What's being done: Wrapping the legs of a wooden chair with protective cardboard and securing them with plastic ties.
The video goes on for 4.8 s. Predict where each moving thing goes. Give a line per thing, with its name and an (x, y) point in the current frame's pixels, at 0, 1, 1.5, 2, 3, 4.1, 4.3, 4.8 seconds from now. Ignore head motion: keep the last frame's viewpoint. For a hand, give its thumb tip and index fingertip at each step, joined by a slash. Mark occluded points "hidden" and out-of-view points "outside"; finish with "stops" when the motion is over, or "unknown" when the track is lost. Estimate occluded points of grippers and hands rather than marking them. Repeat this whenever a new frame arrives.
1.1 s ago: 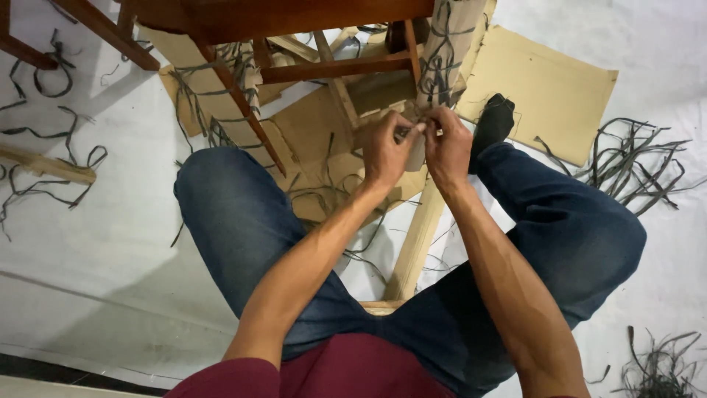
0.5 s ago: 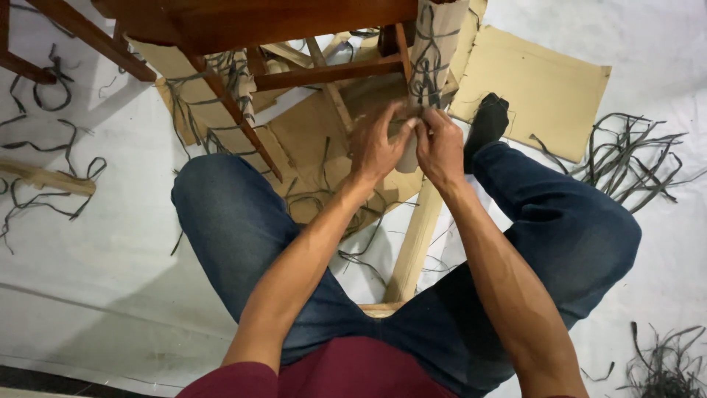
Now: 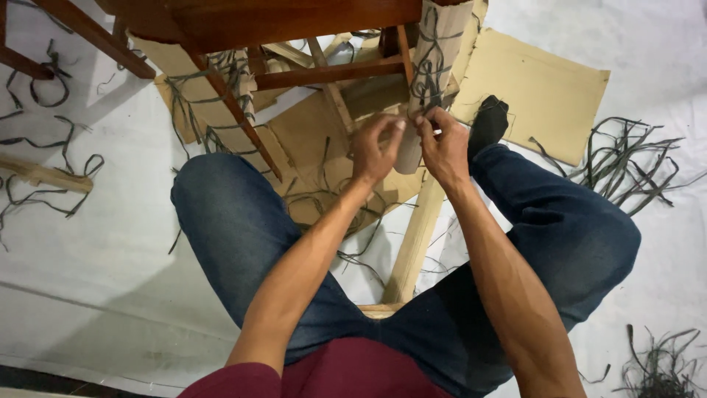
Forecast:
dark plastic tie strip: hidden hidden hidden hidden (372, 182) (378, 177) (400, 185) (396, 147)
left hand: (399, 122)/(401, 122) (414, 129)/(409, 122) (411, 121)/(410, 123) (403, 115)/(401, 115) (367, 209)/(362, 206) (382, 202)/(380, 204) (404, 183)/(407, 180) (403, 164)/(403, 150)
right hand: (420, 117)/(421, 123) (420, 128)/(426, 123) (417, 131)/(421, 128) (435, 126)/(440, 122) (454, 104)/(456, 93) (413, 133)/(413, 121) (407, 140)/(411, 128) (391, 151)/(405, 152)

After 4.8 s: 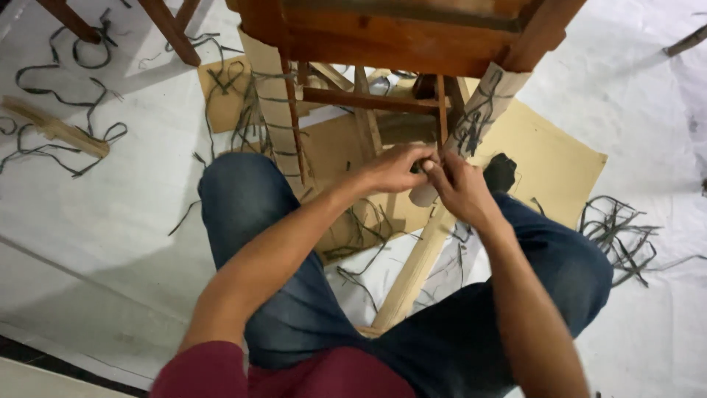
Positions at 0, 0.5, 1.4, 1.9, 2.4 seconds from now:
dark plastic tie strip: (426, 164) (430, 168) (432, 170) (437, 165) (454, 166)
left hand: (432, 178)/(434, 167) (421, 179)/(427, 169) (421, 180)/(427, 172) (424, 174)/(419, 171) (426, 164)/(419, 171)
right hand: (429, 163)/(438, 168) (425, 169)/(433, 164) (425, 173)/(432, 163) (440, 167)/(446, 164) (481, 159)/(485, 164)

